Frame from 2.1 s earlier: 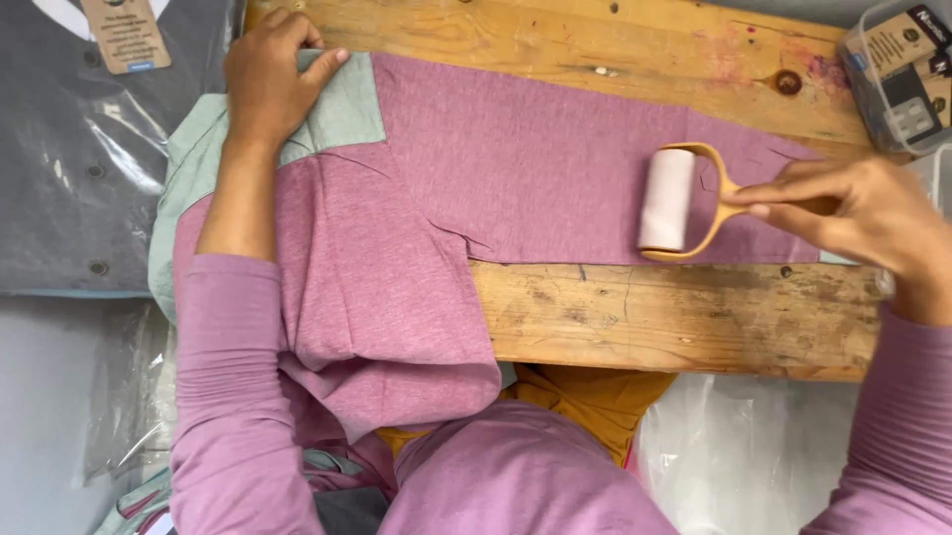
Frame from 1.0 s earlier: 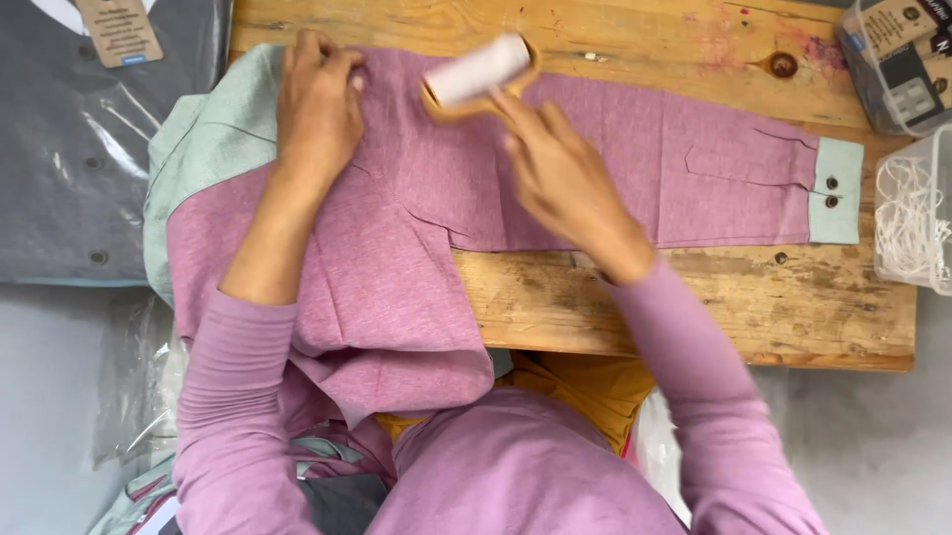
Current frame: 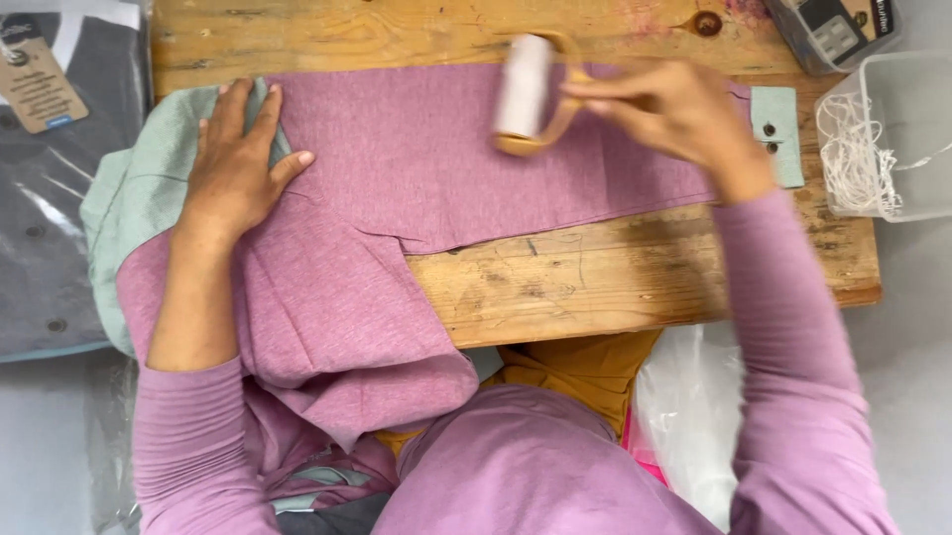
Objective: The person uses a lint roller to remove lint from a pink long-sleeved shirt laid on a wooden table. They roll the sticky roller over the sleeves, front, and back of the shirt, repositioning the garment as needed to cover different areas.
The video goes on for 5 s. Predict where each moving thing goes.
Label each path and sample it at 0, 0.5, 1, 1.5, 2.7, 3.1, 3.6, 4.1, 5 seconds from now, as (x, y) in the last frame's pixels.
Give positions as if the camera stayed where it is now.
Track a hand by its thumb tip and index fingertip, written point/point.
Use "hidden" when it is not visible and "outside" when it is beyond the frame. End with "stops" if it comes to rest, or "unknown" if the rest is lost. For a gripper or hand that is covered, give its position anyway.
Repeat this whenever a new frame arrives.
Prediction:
pink long-sleeved shirt with pale green trim: (372, 223) (373, 223) (375, 222) (374, 221) (368, 219) (353, 222) (354, 223) (354, 224) (358, 247)
lint roller with yellow handle: (547, 92) (551, 87) (690, 97) (632, 145) (691, 138) (703, 153) (692, 131) (757, 77) outside
left hand: (309, 154)/(274, 88) (310, 153)/(274, 87) (308, 154)/(273, 87) (306, 154)/(273, 86) (300, 156)/(255, 79) (275, 160)/(232, 83) (274, 162)/(231, 84) (275, 161)/(231, 84) (263, 139)/(260, 122)
right hand: (592, 115)/(571, 93) (604, 102)/(586, 82) (732, 107)/(710, 88) (685, 156)/(662, 146) (730, 179)/(712, 144) (745, 197)/(729, 158) (721, 187)/(713, 146) (776, 128)/(781, 91) (717, 22)/outside

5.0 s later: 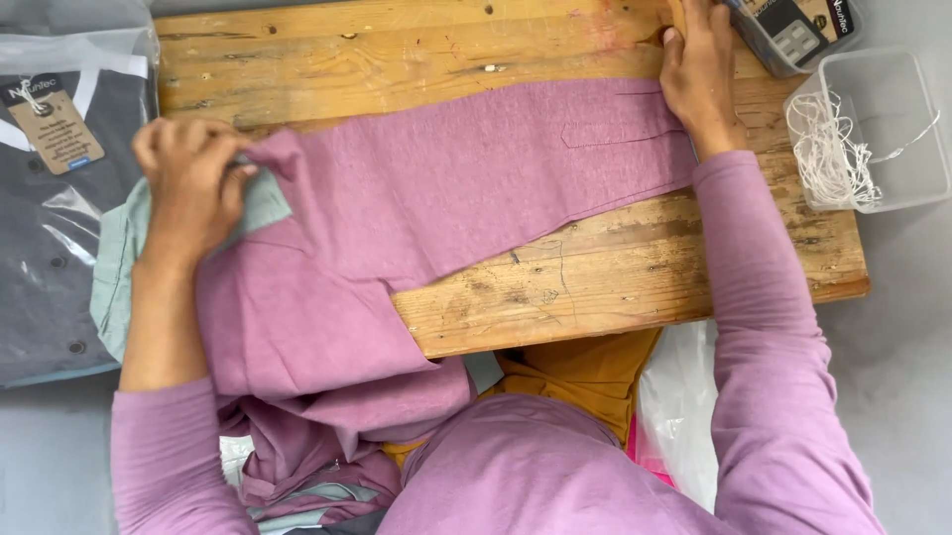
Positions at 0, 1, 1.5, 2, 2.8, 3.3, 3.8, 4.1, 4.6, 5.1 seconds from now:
pink long-sleeved shirt with pale green trim: (350, 265) (662, 446) (673, 462) (620, 350) (600, 295) (632, 234) (592, 228) (589, 207) (555, 221) (611, 255)
lint roller with yellow handle: (675, 12) (677, 64) (677, 64) (677, 64) (677, 64) (671, 8) (575, 8) (310, 176) (610, 229) (536, 191)
left hand: (258, 169)/(255, 155) (451, 424)/(464, 395) (474, 388)/(475, 385) (553, 230)/(554, 242) (290, 302)/(290, 306) (226, 148)/(188, 112) (172, 156)/(131, 98) (186, 146)/(158, 111) (184, 135)/(160, 137) (169, 143)/(138, 107)
right hand: (673, 36)/outside (925, 521)/(894, 488) unknown

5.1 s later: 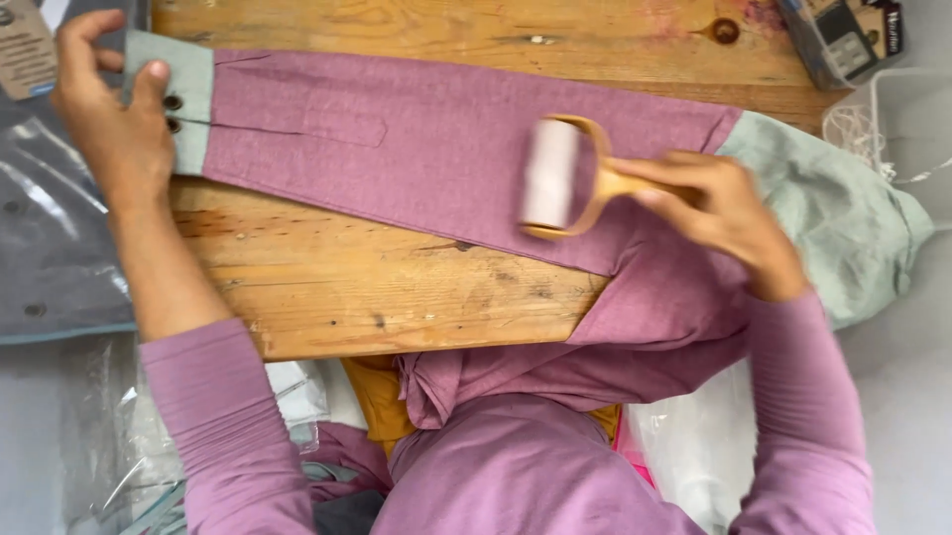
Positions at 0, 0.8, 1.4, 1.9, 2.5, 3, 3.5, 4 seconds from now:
pink long-sleeved shirt with pale green trim: (640, 253) (643, 229) (614, 216) (648, 196) (637, 247) (621, 237) (650, 221) (626, 243)
lint roller with yellow handle: (580, 178) (865, 60) (758, 20) (310, 138) (488, 128) (717, 154) (278, 146) (688, 138)
left hand: (156, 71)/(122, 20) (142, 72)/(105, 23) (154, 165)/(130, 120) (158, 161)/(124, 116) (152, 157)/(118, 110) (153, 155)/(116, 112) (154, 157)/(123, 120) (152, 155)/(125, 116)
right hand: (640, 197)/(620, 162) (880, 151)/(886, 105) (775, 78)/(812, 67) (359, 135)/(338, 112) (542, 127)/(521, 99) (763, 145)/(751, 126) (325, 139)/(303, 125) (736, 149)/(718, 112)

